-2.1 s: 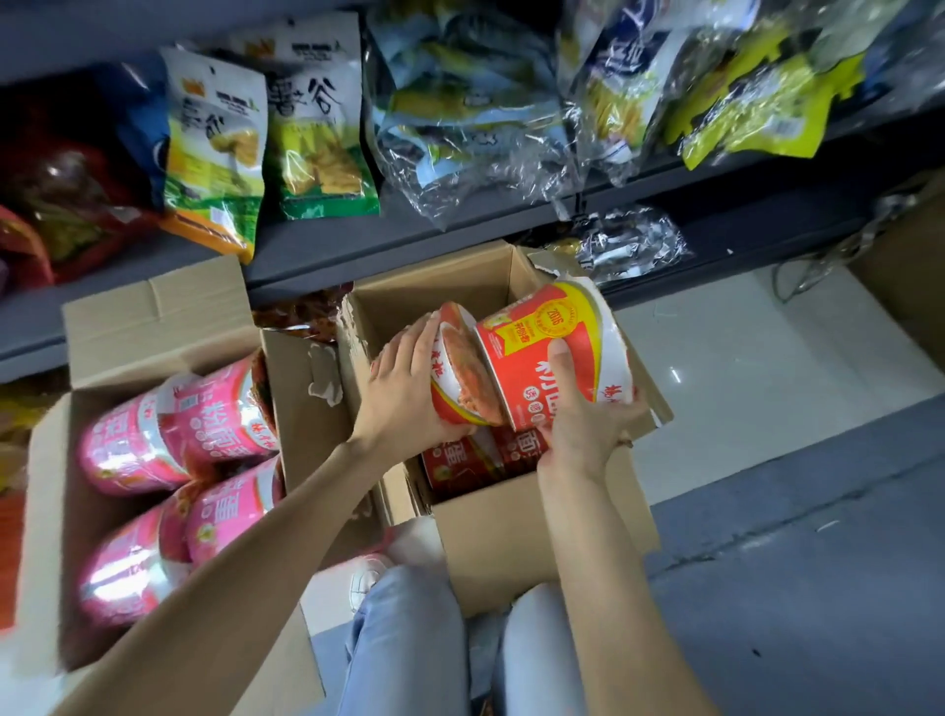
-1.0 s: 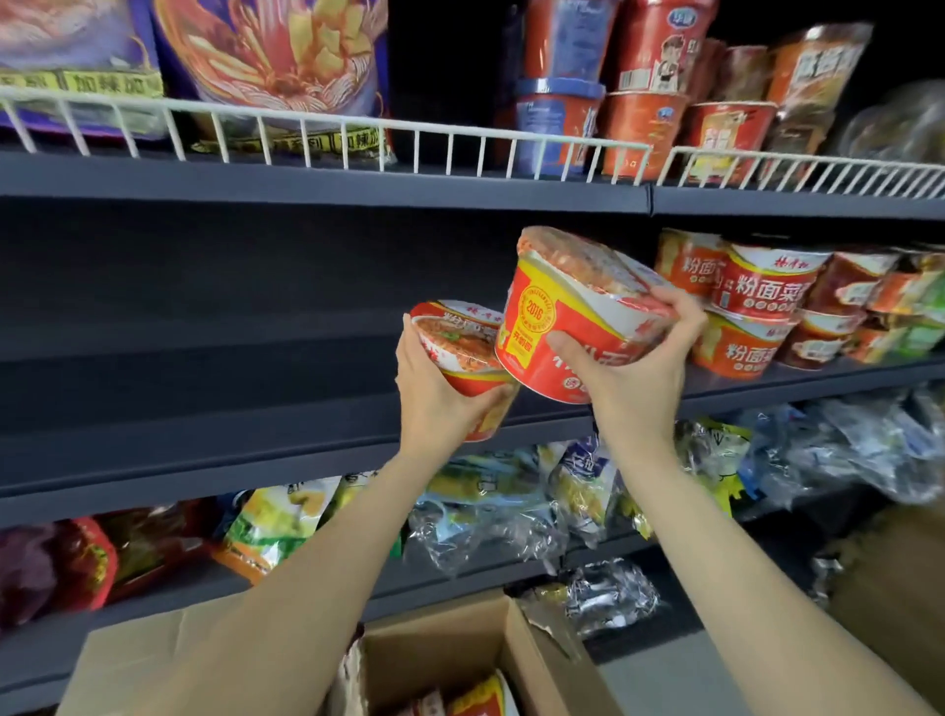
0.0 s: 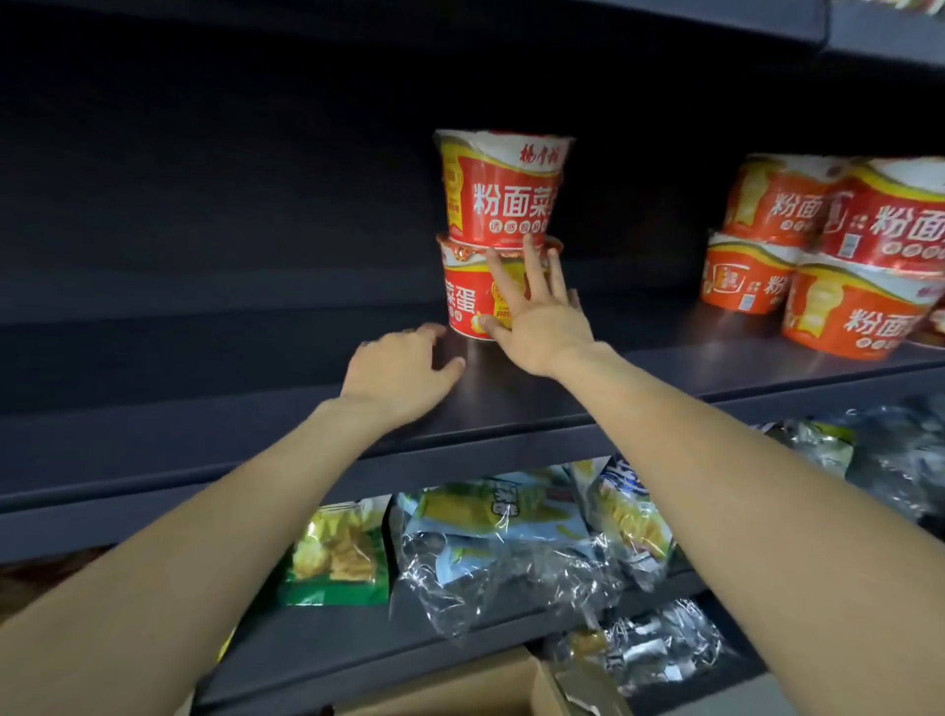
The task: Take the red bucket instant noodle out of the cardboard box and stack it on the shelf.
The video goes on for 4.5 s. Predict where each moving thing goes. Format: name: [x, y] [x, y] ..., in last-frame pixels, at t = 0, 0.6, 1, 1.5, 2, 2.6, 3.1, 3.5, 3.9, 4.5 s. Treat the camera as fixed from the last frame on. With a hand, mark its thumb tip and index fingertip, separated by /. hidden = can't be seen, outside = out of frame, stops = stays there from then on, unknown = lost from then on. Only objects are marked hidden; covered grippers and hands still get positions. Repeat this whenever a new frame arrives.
red instant noodle bucket: hidden outside outside outside outside outside outside outside hidden [429, 343]
red instant noodle bucket: hidden outside outside outside outside outside outside outside outside [590, 169]
left hand: [456, 351]/[440, 317] outside/[457, 677] outside outside outside outside outside outside outside [501, 414]/[352, 302]
right hand: [486, 316]/[492, 247] outside outside outside outside outside outside outside outside [609, 325]/[542, 157]

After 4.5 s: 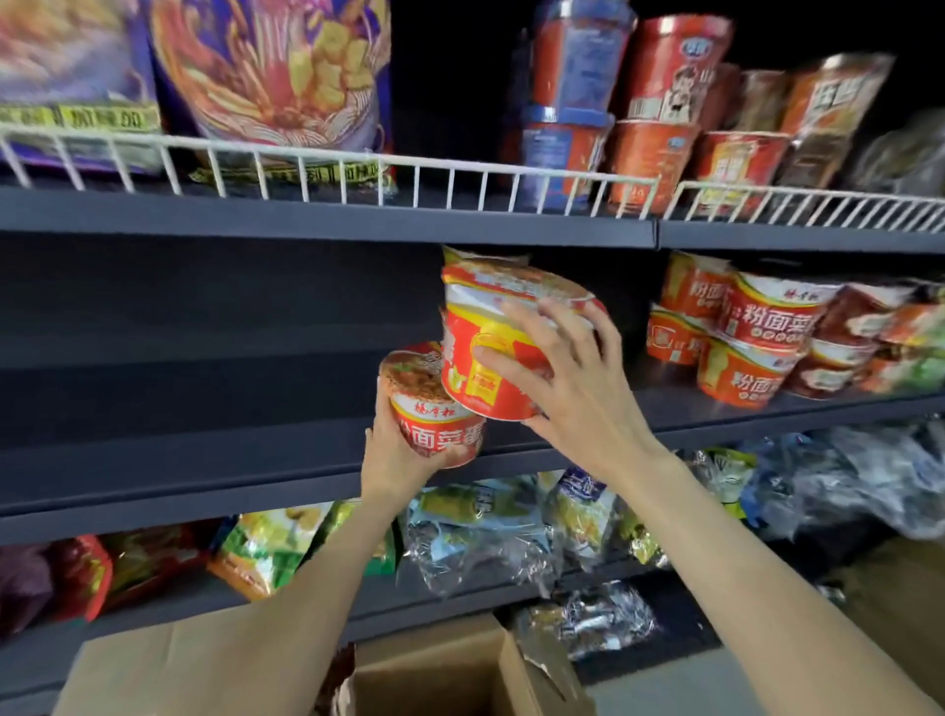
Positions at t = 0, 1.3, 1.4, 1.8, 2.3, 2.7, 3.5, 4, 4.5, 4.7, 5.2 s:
red instant noodle bucket: [433, 406] [386, 363] stops
red instant noodle bucket: [509, 340] [400, 291] stops
red instant noodle bucket: outside outside outside outside outside outside outside outside [328, 705] [310, 656] [369, 439]
red instant noodle bucket: outside outside outside outside outside outside outside outside outside [511, 608] [505, 395]
left hand: [472, 444]/[386, 371] [357, 455]/[350, 431] [350, 464]/[352, 444] outside/[348, 680] outside outside outside/[314, 706] outside/[302, 705] outside/[289, 690] outside/[244, 609] [393, 494]/[296, 394]
right hand: [528, 401]/[486, 338] [395, 386]/[404, 340] [413, 427]/[415, 399] outside/[422, 715] outside outside outside/[481, 701] outside outside/[494, 669] [486, 702]/[526, 581] [564, 439]/[486, 381]

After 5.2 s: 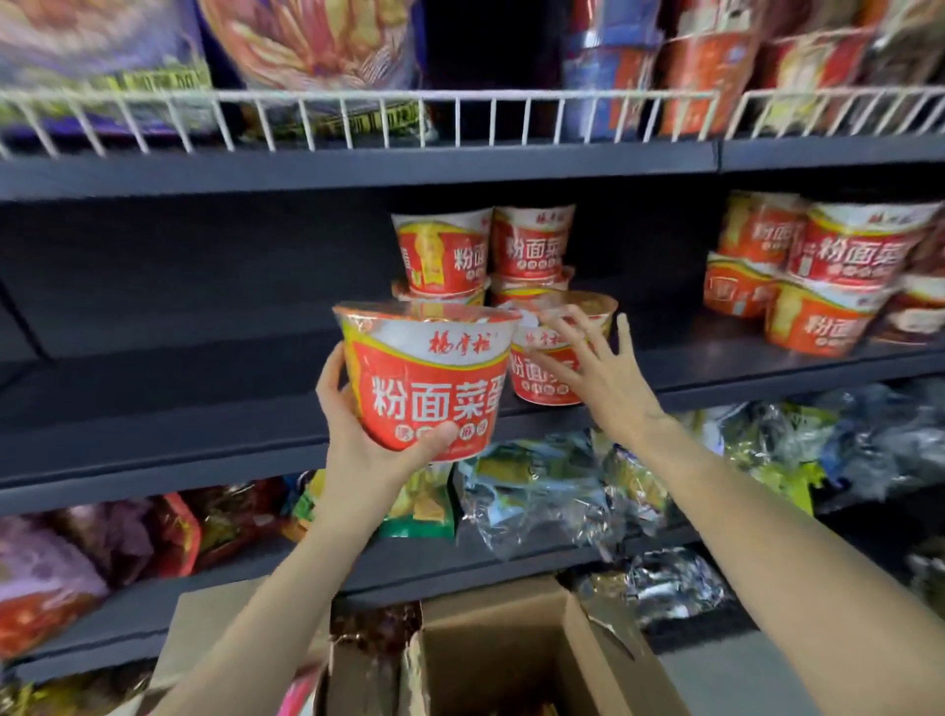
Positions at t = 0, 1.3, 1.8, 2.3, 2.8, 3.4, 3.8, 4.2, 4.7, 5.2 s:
red instant noodle bucket: [428, 379] hidden hidden hidden hidden hidden hidden hidden hidden [575, 271]
red instant noodle bucket: outside outside outside outside outside outside [386, 679] [382, 678] [381, 687] [318, 702]
red instant noodle bucket: outside outside outside outside outside outside outside outside outside [500, 529]
left hand: [456, 431]/[355, 342] [435, 611]/[434, 599] [437, 695]/[414, 663] [436, 698]/[421, 664] [438, 697]/[421, 665] outside/[439, 653] [392, 694]/[358, 668] [389, 696]/[354, 677] [389, 702]/[344, 662] outside/[228, 612]
right hand: [623, 393]/[537, 335] [517, 672]/[502, 642] outside outside outside/[472, 691] outside/[460, 688] outside/[516, 695] unknown

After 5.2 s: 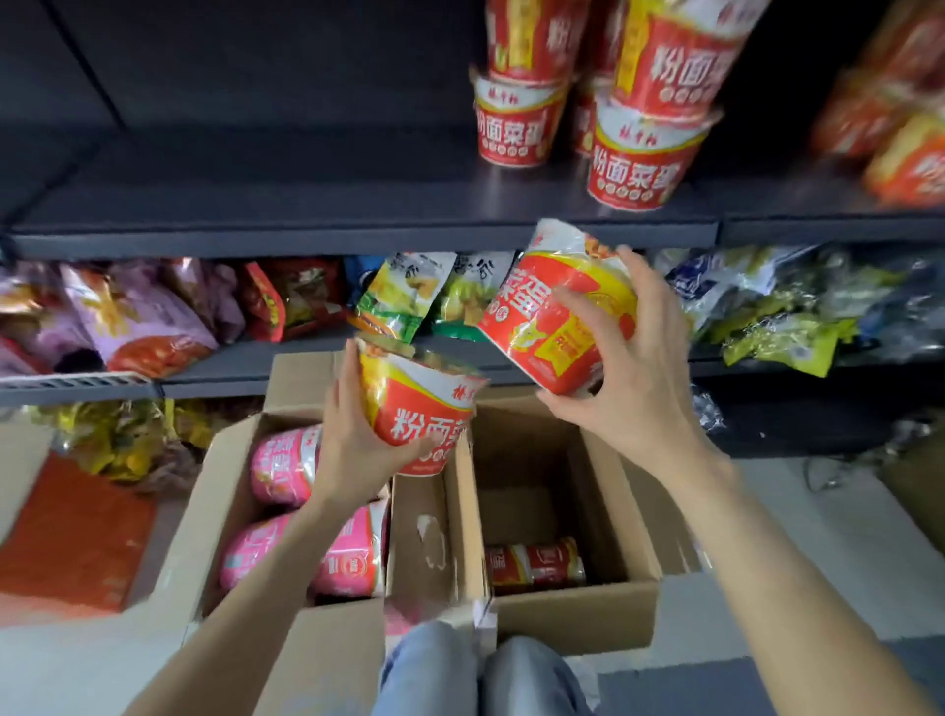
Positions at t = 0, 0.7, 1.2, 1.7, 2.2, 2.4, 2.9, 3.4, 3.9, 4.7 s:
red instant noodle bucket: [416, 404] [510, 167] [534, 179] stops
red instant noodle bucket: [564, 309] [550, 52] [548, 63] [547, 71] stops
red instant noodle bucket: [508, 567] [508, 567] [508, 567] [508, 567] [508, 567] [508, 567] [497, 555] [499, 551] [534, 467] [397, 247]
left hand: [444, 434]/[353, 336] [550, 189]/[458, 106] [522, 189]/[483, 121] [455, 260]/[466, 237] [362, 508]/[378, 491] [433, 497]/[433, 487] [485, 487]/[464, 441] [480, 485]/[472, 446] [512, 458]/[473, 408] [432, 300]/[339, 234]
right hand: [535, 386]/[566, 282] [547, 155]/[532, 49] [578, 142]/[545, 71] [547, 306]/[529, 268] [533, 503]/[524, 485] [541, 513]/[536, 495] [506, 552]/[500, 527] [492, 556]/[479, 533] [547, 517]/[522, 439] [467, 303]/[445, 241]

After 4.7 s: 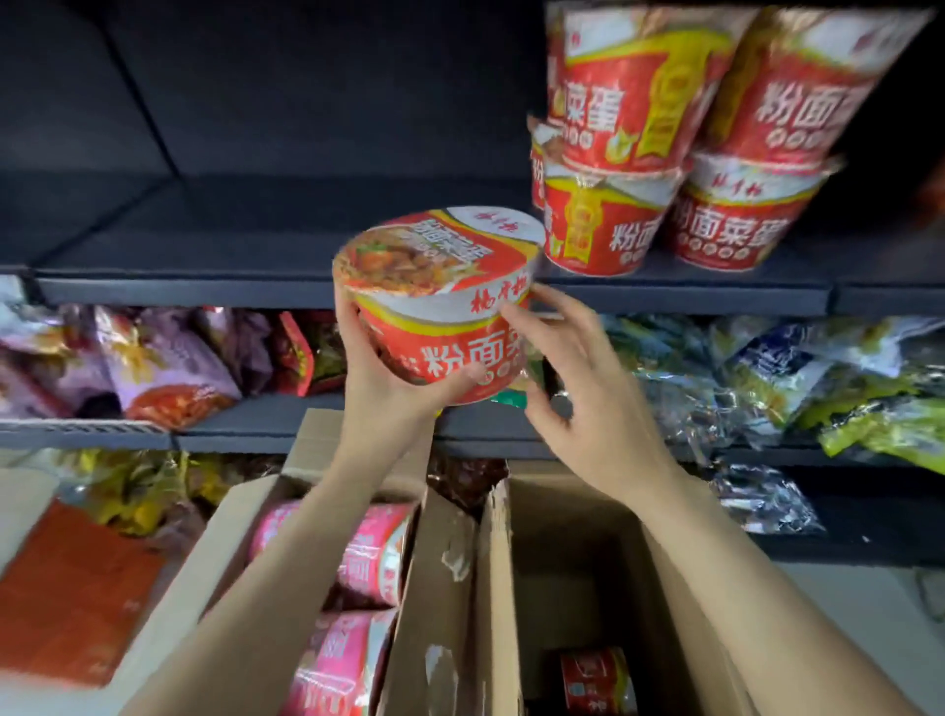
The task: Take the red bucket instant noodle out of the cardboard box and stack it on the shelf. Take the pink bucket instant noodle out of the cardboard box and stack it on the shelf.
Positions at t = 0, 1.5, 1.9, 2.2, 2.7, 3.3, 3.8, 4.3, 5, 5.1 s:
red instant noodle bucket: [440, 303] hidden hidden hidden hidden [456, 178] stops
red instant noodle bucket: [596, 681] [596, 681] [599, 690] [583, 641] [596, 560] [372, 338] [416, 49] [464, 69] [444, 117] [444, 117]
left hand: [480, 370]/[372, 283] [520, 539]/[501, 482] [504, 558]/[499, 497] [501, 558]/[496, 498] [546, 510]/[546, 516] [428, 402]/[347, 299] [466, 106]/[362, 55] [443, 106]/[437, 94] [227, 576]/[239, 536] [207, 611]/[227, 565]
right hand: [525, 376]/[503, 297] [594, 620]/[583, 585] [569, 665]/[592, 645] [549, 637]/[565, 602] [582, 631]/[572, 505] [479, 393]/[489, 316] [462, 84]/outside [461, 161]/[471, 98] [385, 512]/[369, 481] [375, 545]/[362, 514]

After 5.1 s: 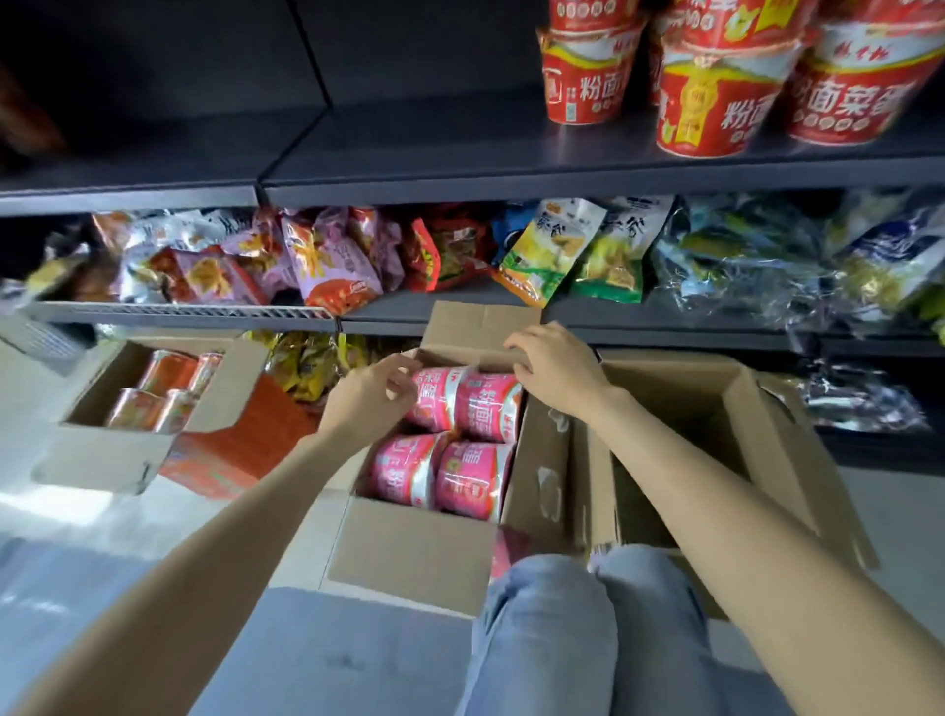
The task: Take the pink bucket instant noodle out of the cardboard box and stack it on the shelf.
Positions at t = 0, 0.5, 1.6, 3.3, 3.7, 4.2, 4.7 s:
pink instant noodle bucket: [409, 469] [417, 470] [424, 480] [563, 139] [582, 126] [596, 125] [596, 125]
pink instant noodle bucket: [474, 480] [471, 480] [473, 472] outside outside outside hidden
left hand: [411, 388]/[419, 365] [405, 468]/[416, 411] [438, 504]/[438, 428] [605, 88]/[526, 54] [591, 116]/[534, 60] [455, 246]/[451, 215] [386, 530]/[375, 460]
right hand: [518, 356]/[506, 340] [467, 477]/[467, 433] [459, 496]/[461, 412] [620, 36]/[603, 3] [593, 81]/outside [548, 248]/[530, 238] [499, 473]/[503, 411]

